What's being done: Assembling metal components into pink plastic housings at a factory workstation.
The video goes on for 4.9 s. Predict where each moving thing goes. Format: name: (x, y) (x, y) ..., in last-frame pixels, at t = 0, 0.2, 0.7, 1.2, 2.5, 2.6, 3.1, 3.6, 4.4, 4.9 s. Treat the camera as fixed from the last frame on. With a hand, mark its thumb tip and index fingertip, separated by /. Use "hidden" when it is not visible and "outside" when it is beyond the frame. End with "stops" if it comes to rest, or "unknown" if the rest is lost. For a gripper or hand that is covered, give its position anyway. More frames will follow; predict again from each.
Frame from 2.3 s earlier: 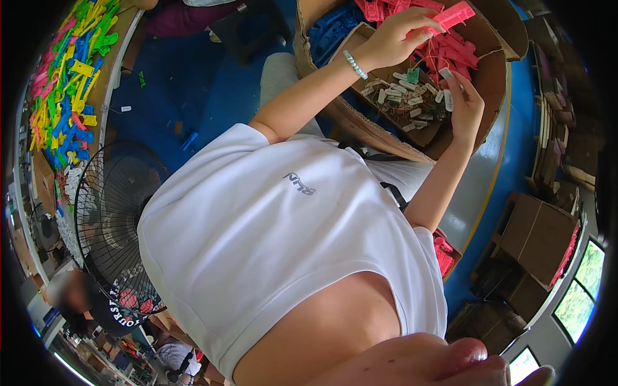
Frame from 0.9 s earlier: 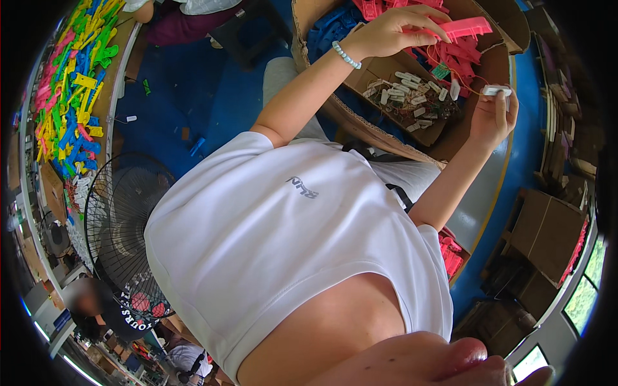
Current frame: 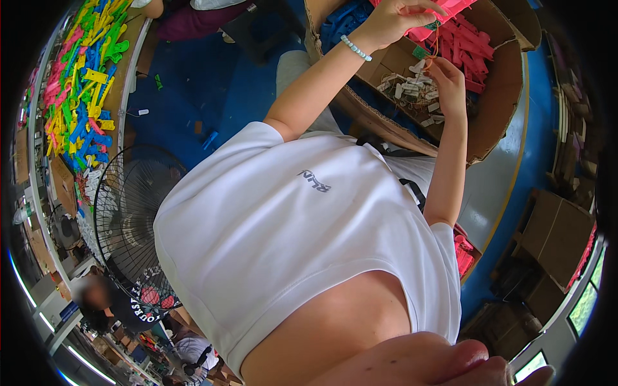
pink plastic housing: (440, 13) (451, 16) (461, 31) (429, 15) (433, 15) (435, 15) (466, 30) (429, 7) (420, 3) (435, 11)
green circuit board with wired white parts: (431, 25) (438, 30) (439, 44) (420, 29) (424, 28) (426, 28) (443, 48) (418, 39) (427, 19) (442, 21)
green circuit board with wired white parts: (420, 53) (423, 51) (395, 66) (438, 59) (423, 67) (425, 67) (419, 70) (404, 60) (472, 82) (457, 89)
left hand: (436, 15)/(446, 14) (440, 22)/(449, 20) (439, 36)/(450, 36) (420, 20)/(431, 17) (427, 20)/(437, 15) (431, 23)/(439, 19) (449, 47)/(461, 46) (438, 11)/(445, 8) (431, 1)/outside (448, 6)/(454, 4)
right hand: (427, 64)/(423, 58) (441, 65)/(432, 58) (416, 64)/(405, 56) (442, 68)/(442, 53) (428, 77)/(429, 58) (430, 78)/(433, 57) (416, 74)/(415, 54) (432, 70)/(442, 59) (458, 69)/(460, 63) (436, 83)/(440, 74)

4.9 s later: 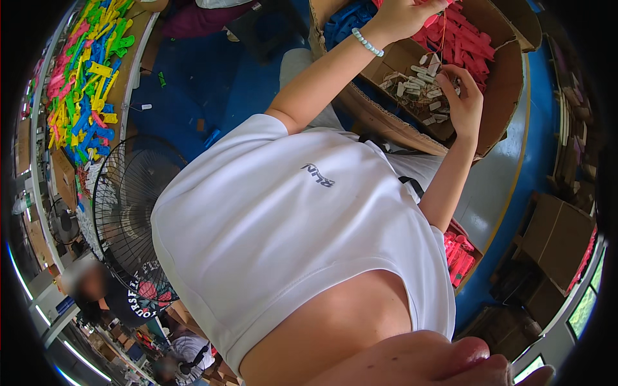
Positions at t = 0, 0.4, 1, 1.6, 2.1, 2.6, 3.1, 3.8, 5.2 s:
pink plastic housing: (435, 8) (457, 13) (471, 16) (472, 17) (458, 13) (463, 6) (469, 20) (468, 16) (425, 18)
green circuit board with wired white parts: (442, 17) (456, 29) (459, 37) (457, 39) (450, 35) (451, 31) (449, 37) (447, 46) (413, 36)
green circuit board with wired white parts: (458, 84) (454, 83) (455, 83) (459, 84) (473, 81) (454, 80) (438, 80) (441, 100) hidden
left hand: (447, 2)/(453, 1) (464, 13)/(472, 14) (469, 26)/(477, 25) (470, 28)/(476, 26) (454, 24)/(460, 22) (459, 17)/(465, 15) (465, 31)/(472, 30) (462, 27)/(469, 26) (412, 25)/(423, 28)
right hand: (437, 79)/(441, 70) (442, 71)/(447, 66) (443, 70)/(447, 65) (449, 68)/(453, 64) (462, 63)/(464, 61) (465, 65)/(461, 62) (443, 66)/(443, 62) (446, 75)/(443, 87) (420, 78)/(428, 69)

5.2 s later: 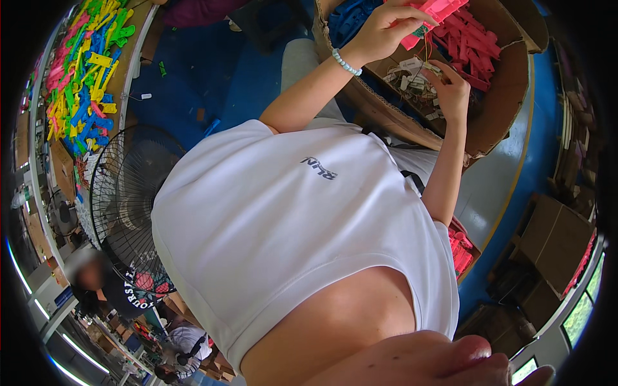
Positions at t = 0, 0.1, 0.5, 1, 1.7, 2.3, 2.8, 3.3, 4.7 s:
pink plastic housing: (435, 14) (433, 14) (431, 18) (417, 9) (423, 6) (412, 1) (425, 6) (436, 14) (440, 10)
green circuit board with wired white parts: (421, 31) (420, 32) (419, 35) (413, 23) (420, 10) (411, 2) (423, 10) (429, 23) (425, 28)
left hand: (421, 20)/(432, 23) (422, 21)/(433, 24) (417, 24)/(429, 26) (408, 10)/(422, 10) outside outside outside (429, 10)/(440, 12) (427, 15)/(439, 16)
right hand: (426, 73)/(434, 65) (423, 71)/(428, 62) (401, 67)/(411, 51) (406, 56)/(404, 50) (398, 80)/(409, 56) (400, 76)/(414, 66) (411, 82)/(415, 72) (417, 74)/(422, 66) (420, 71)/(432, 58)

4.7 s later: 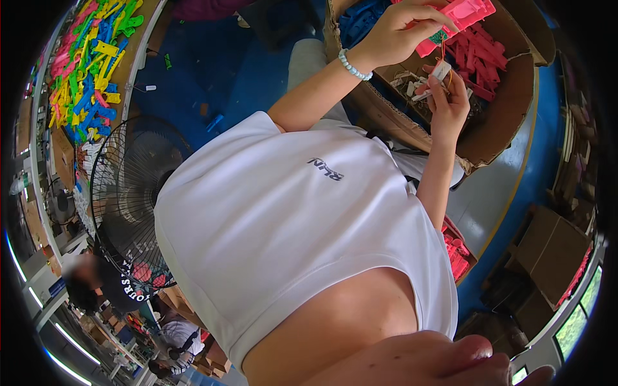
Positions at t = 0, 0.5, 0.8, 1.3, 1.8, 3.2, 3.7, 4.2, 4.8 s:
pink plastic housing: (454, 21) (464, 24) (464, 25) (452, 11) (462, 8) (461, 78) (472, 91) (460, 79) (489, 170)
green circuit board with wired white parts: (437, 37) (447, 40) (448, 41) (439, 26) (452, 20) (445, 91) (451, 102) (463, 91) (480, 176)
left hand: (442, 25)/(453, 27) (453, 28)/(462, 31) (453, 28)/(463, 31) (442, 11)/(452, 15) (457, 9)/(464, 13) (459, 72)/(469, 72) (460, 74)/(476, 79) (441, 79)/(445, 60) (466, 158)/(485, 141)
right hand: (430, 79)/(442, 67) (431, 78)/(435, 68) (427, 75)/(433, 63) (440, 73)/(444, 67) (456, 79)/(461, 75) (503, 67)/(503, 58) (491, 62)/(494, 52) (465, 82)/(467, 64) (486, 165)/(498, 157)

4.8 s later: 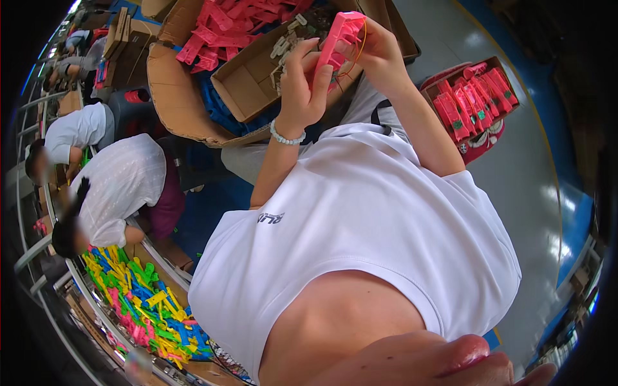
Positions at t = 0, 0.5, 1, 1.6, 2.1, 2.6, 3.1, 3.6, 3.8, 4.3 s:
pink plastic housing: (339, 44) (466, 77) (471, 94) (478, 105) (478, 105) (478, 105) (478, 105) hidden hidden hidden
green circuit board with wired white parts: (346, 56) (454, 82) (469, 94) (487, 109) (487, 109) (487, 109) hidden hidden hidden hidden
left hand: (328, 66)/(311, 39) (379, 68)/(374, 39) (359, 65)/(358, 46) (447, 102)/(454, 96) (454, 100)/(459, 95) (450, 107)/(458, 93) (450, 104)/(458, 89) (308, 134)/(312, 119) (263, 139)/(256, 125) (181, 70)/(187, 73)
right hand: (336, 45)/(332, 26) (472, 73)/(477, 69) (473, 90)/(477, 90) (474, 140)/(477, 141) (466, 136)/(469, 139) (469, 139)/(471, 139) (455, 69)/(455, 62) (266, 30)/(268, 24) (250, 37)/(249, 28) (228, 35)/(231, 34)

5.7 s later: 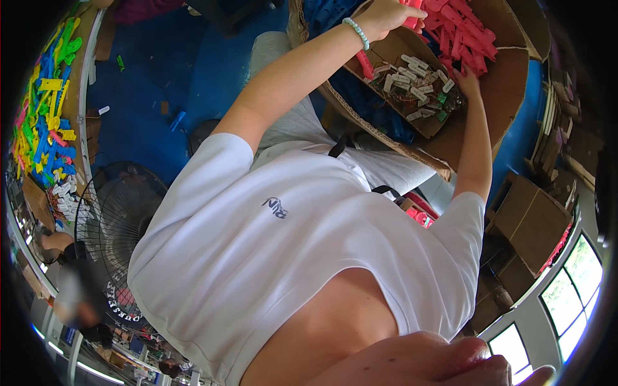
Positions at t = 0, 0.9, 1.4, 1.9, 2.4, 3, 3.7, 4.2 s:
pink plastic housing: (413, 12) (464, 22) (479, 42) (485, 43) (488, 58) (490, 80) (499, 89) (503, 98)
green circuit board with wired white parts: hidden (479, 77) (464, 82) (496, 80) (481, 94) (478, 92) (481, 97) (485, 105)
left hand: (431, 14)/(427, 13) (459, 57)/(459, 40) (467, 78)/(470, 57) (494, 65)/(499, 48) (482, 104)/(485, 76) (476, 68)/(488, 73) (484, 90)/(496, 69) (489, 96)/(503, 77)
right hand: (458, 72)/(466, 68) (475, 77)/(488, 70) (475, 82)/(478, 75) (505, 86)/(508, 79) (487, 101)/(493, 92) (493, 103)/(493, 98) (494, 102)/(505, 96) (498, 111)/(506, 102)

